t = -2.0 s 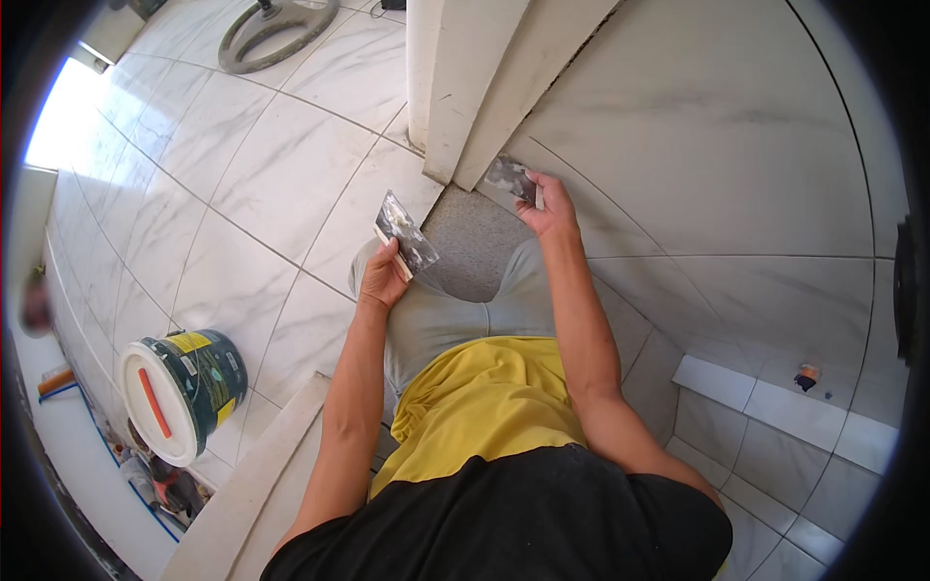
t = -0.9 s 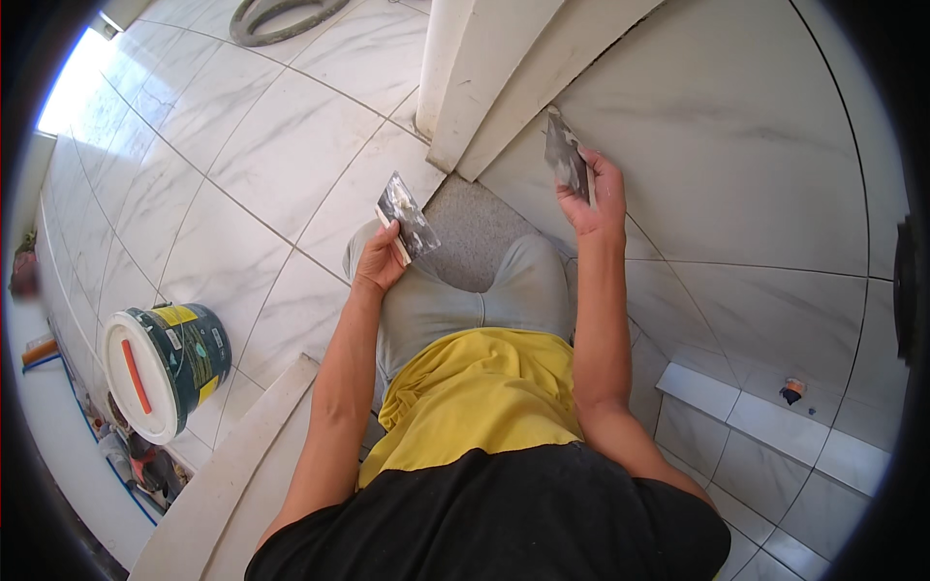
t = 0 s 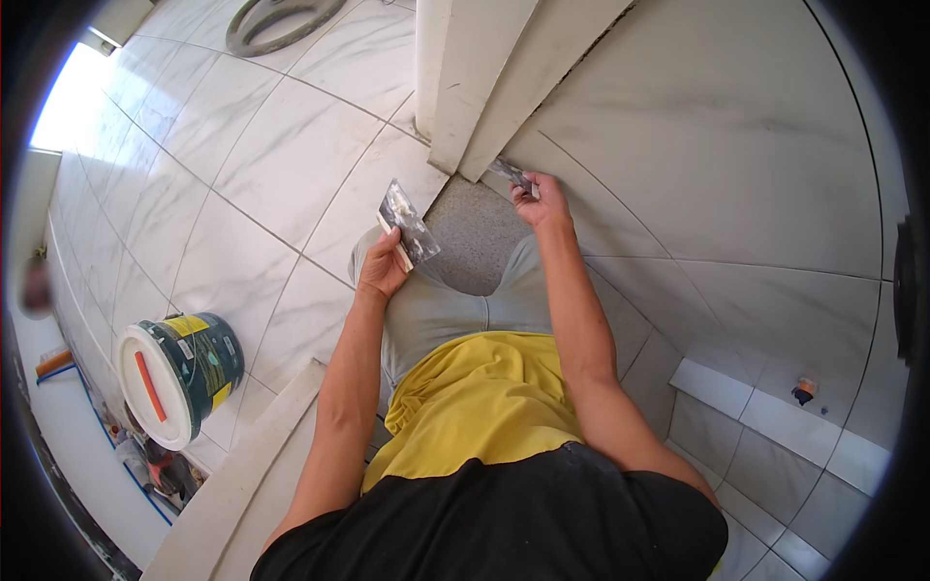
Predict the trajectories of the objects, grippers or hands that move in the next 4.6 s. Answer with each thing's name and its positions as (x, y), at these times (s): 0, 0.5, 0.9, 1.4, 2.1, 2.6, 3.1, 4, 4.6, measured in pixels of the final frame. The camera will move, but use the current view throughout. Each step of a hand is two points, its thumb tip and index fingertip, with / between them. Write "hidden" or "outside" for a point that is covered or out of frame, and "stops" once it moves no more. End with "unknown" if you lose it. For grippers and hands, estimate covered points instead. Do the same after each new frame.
metal putty scraper: (513, 176) (539, 171) (508, 184) (522, 175) (549, 152) (569, 126) (625, 134) (494, 182) (509, 168)
right hand: (525, 172)/(522, 173) (546, 168)/(539, 166) (522, 181)/(519, 181) (528, 171)/(526, 171) (558, 148)/(554, 146) (584, 129)/(560, 115) (627, 129)/(619, 121) (510, 176)/(510, 174) (525, 163)/(523, 158)

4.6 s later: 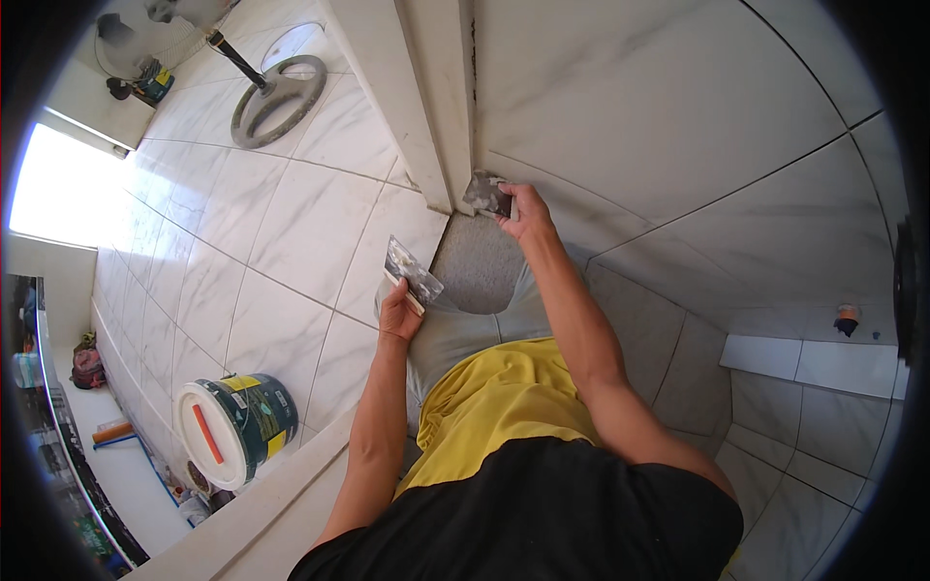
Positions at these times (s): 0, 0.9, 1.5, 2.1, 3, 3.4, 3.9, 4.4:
metal putty scraper: (413, 273) (414, 273) (431, 257) (440, 247) (419, 266) stops
metal putty scraper: (488, 195) (504, 140) (531, 245) (545, 291) (493, 188) (486, 180) (489, 167) (505, 167)
left hand: (403, 279)/(410, 267) (404, 282)/(409, 267) (404, 266)/(414, 242) (429, 266)/(432, 243) (412, 274)/(412, 259) stops
right hand: (500, 185)/(499, 182) (522, 136)/(525, 134) (560, 257)/(537, 240) (549, 255)/(527, 247) (509, 173)/(507, 171) (499, 162)/(500, 159) (506, 146)/(507, 145) (521, 150)/(522, 148)

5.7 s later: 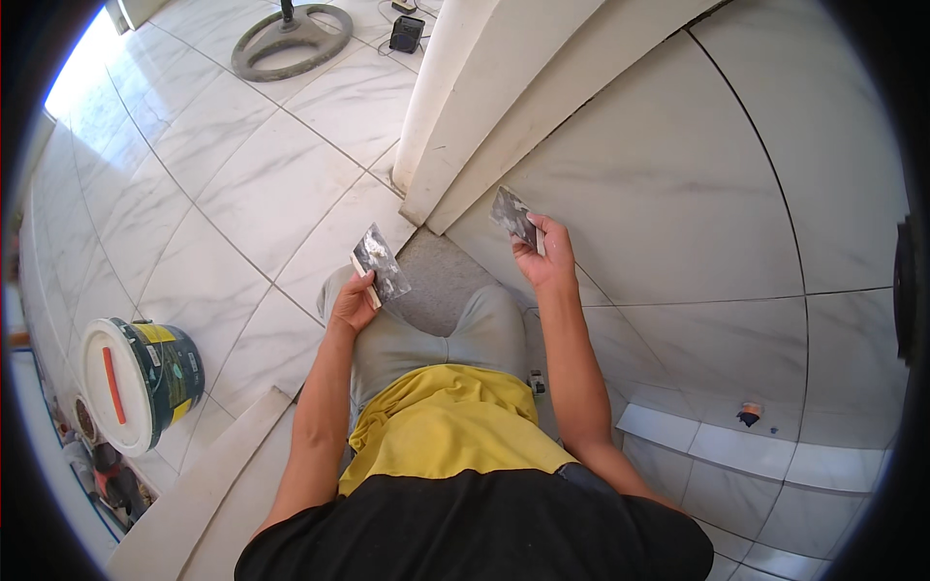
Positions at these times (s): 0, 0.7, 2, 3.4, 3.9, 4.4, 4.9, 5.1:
metal putty scraper: (516, 219) (535, 225) (549, 199) (487, 222) (514, 214) (543, 200) (575, 172) (608, 169)
right hand: (531, 216)/(534, 216) (552, 211)/(557, 214) (557, 193)/(552, 191) (503, 220)/(503, 220) (522, 211)/(519, 210) (552, 195)/(546, 195) (588, 176)/(570, 163) (615, 176)/(599, 161)

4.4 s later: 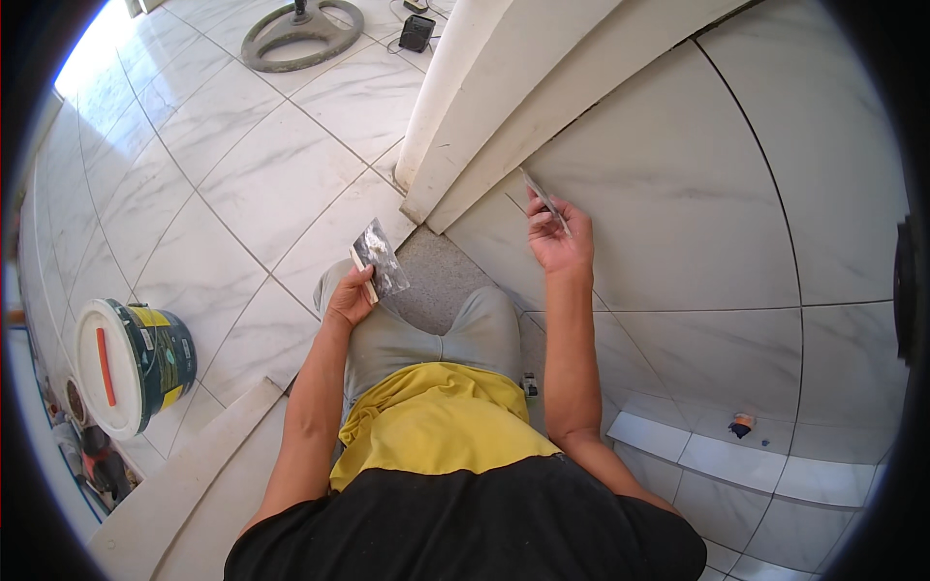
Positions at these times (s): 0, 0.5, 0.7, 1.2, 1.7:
metal putty scraper: (379, 260) (381, 260) (381, 257) (484, 279) (425, 297)
metal putty scraper: (545, 202) (579, 175) (611, 173) (538, 288) (604, 301)
left hand: (373, 266)/(379, 253) (373, 266)/(380, 253) (372, 265)/(380, 251) (466, 279)/(474, 265) (409, 301)/(417, 284)
right hand: (554, 197)/(549, 197) (591, 179)/(573, 166) (618, 180)/(602, 165) (553, 309)/(542, 289) (627, 295)/(635, 265)

